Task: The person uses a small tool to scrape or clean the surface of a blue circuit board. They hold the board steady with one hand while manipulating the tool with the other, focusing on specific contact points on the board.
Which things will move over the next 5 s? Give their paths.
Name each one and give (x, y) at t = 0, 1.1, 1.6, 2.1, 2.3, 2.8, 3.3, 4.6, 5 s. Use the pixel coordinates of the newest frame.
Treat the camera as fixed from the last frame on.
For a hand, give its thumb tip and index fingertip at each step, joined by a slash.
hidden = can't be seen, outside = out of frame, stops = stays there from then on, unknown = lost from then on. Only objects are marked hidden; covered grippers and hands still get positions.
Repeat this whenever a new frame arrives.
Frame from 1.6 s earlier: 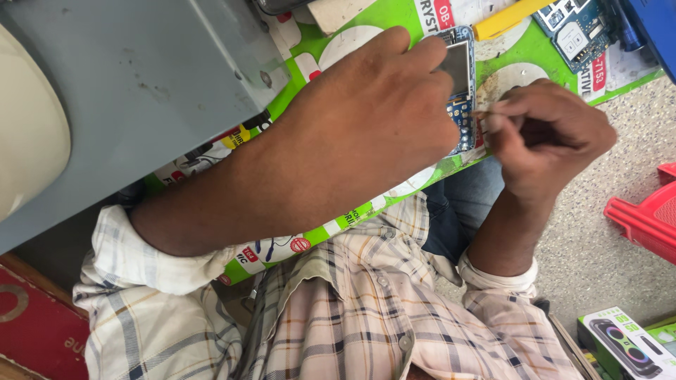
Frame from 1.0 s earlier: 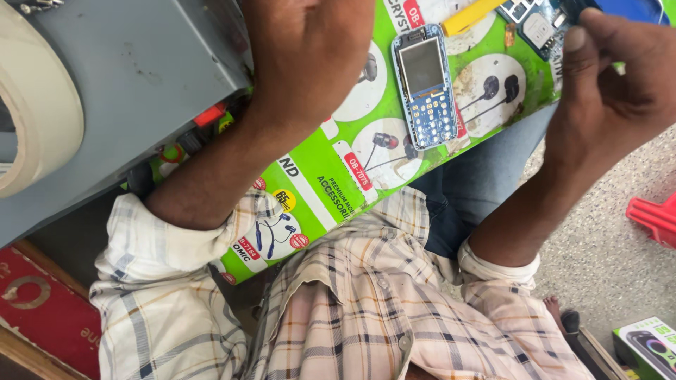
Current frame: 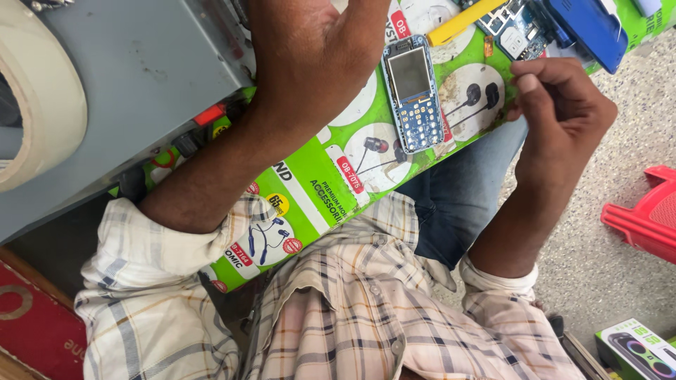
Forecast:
right hand: (522, 78)/(518, 69) (552, 44)/(531, 51) (537, 22)/(516, 24) (530, 28)/(522, 29) (527, 44)/(515, 42) (500, 84)/(503, 75) (505, 91)/(501, 83) (511, 84)/(497, 82) (503, 86)/(496, 80)

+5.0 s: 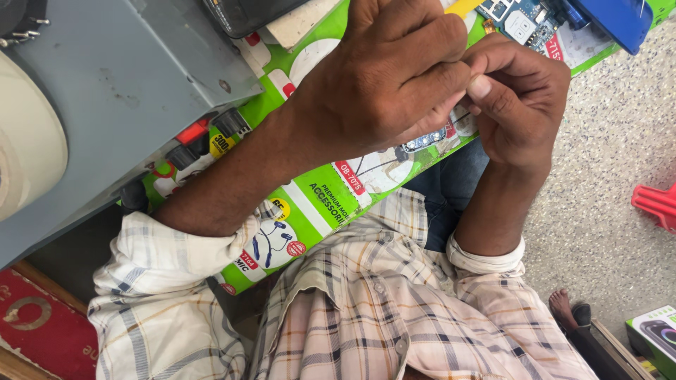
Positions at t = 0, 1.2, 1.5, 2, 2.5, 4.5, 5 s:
right hand: (479, 81)/(472, 75) (429, 119)/(444, 96) (429, 113)/(450, 102) (420, 119)/(444, 105) (445, 101)/(462, 92) (508, 74)/(513, 51) (502, 49)/(507, 38)

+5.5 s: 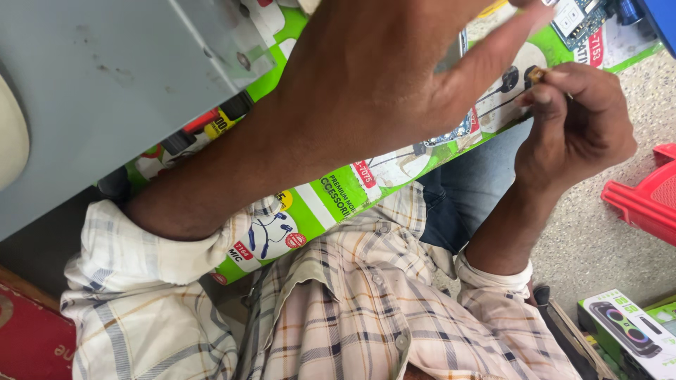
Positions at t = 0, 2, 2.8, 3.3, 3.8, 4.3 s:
small orange-brown scraping piece: (537, 75) (481, 94) (531, 103) (535, 106) (514, 103) (498, 101)
right hand: (546, 81)/(558, 75) (497, 88)/(498, 90) (528, 117)/(554, 93) (531, 105)/(544, 93) (531, 101)/(539, 94) (523, 89)/(519, 85)

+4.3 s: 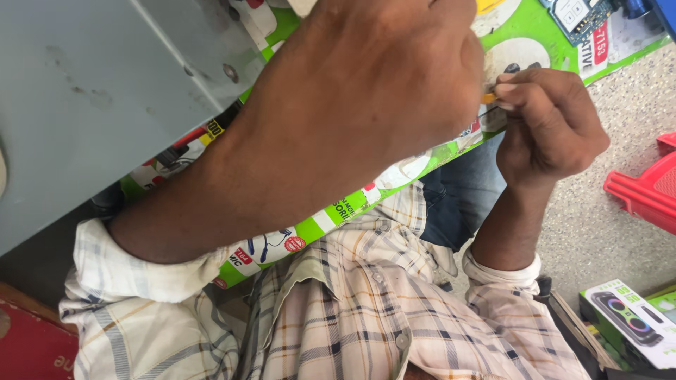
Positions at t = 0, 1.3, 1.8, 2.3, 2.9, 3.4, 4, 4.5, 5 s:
small orange-brown scraping piece: (489, 98) hidden hidden hidden (491, 105) hidden hidden (470, 94) (460, 101)
left hand: (392, 64)/(386, 80) (452, 101)/(435, 105) (470, 118)/(446, 121) (474, 113)/(453, 126) (403, 41)/(397, 43) (470, 116)/(450, 102) (471, 110)/(452, 110) (394, 42)/(393, 44) (374, 44)/(375, 47)
right hand: (514, 86)/(510, 82) (496, 114)/(516, 97) (480, 122)/(507, 105) (505, 128)/(518, 110) (509, 96)/(515, 89) (500, 102)/(502, 90) (493, 114)/(506, 98) (479, 86)/(489, 81) (463, 88)/(477, 86)

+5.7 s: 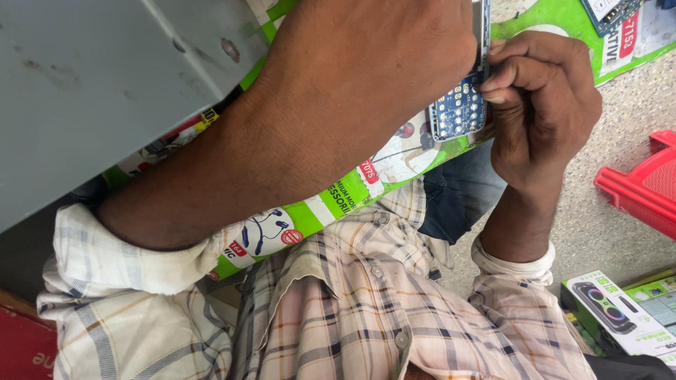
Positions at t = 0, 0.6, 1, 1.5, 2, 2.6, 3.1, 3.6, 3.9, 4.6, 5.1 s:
small orange-brown scraping piece: (477, 89) (475, 90) (468, 91) (464, 92) (465, 92) (464, 92) (462, 93) hidden hidden hidden hidden
left hand: (384, 27)/(382, 42) (387, 38)/(384, 47) (384, 38)/(381, 47) (385, 41)/(381, 52) (392, 39)/(387, 46) (394, 39)/(385, 50) (391, 38)/(383, 50) (399, 41)/(384, 51) (396, 36)/(382, 51) (399, 33)/(388, 44) (400, 33)/(392, 39)
right hand: (479, 76)/(496, 75) (475, 78)/(490, 78) (470, 80)/(485, 78) (464, 83)/(482, 73) (464, 83)/(482, 72) (464, 82)/(480, 72) (461, 86)/(478, 75) (460, 84)/(478, 74) (461, 85)/(478, 74) (463, 84)/(480, 73) (463, 80)/(479, 71)

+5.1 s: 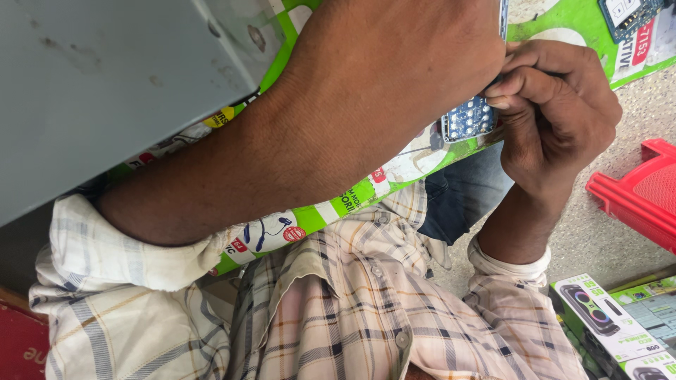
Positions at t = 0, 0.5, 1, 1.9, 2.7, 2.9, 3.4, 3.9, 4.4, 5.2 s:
left hand: (427, 31)/(419, 36) (428, 33)/(420, 35) (424, 30)/(417, 34) (423, 38)/(412, 52) (422, 37)/(413, 48) (422, 35)/(411, 49) (424, 37)/(411, 46) (421, 36)/(411, 41) (420, 39)/(410, 42) (421, 43)/(410, 46)

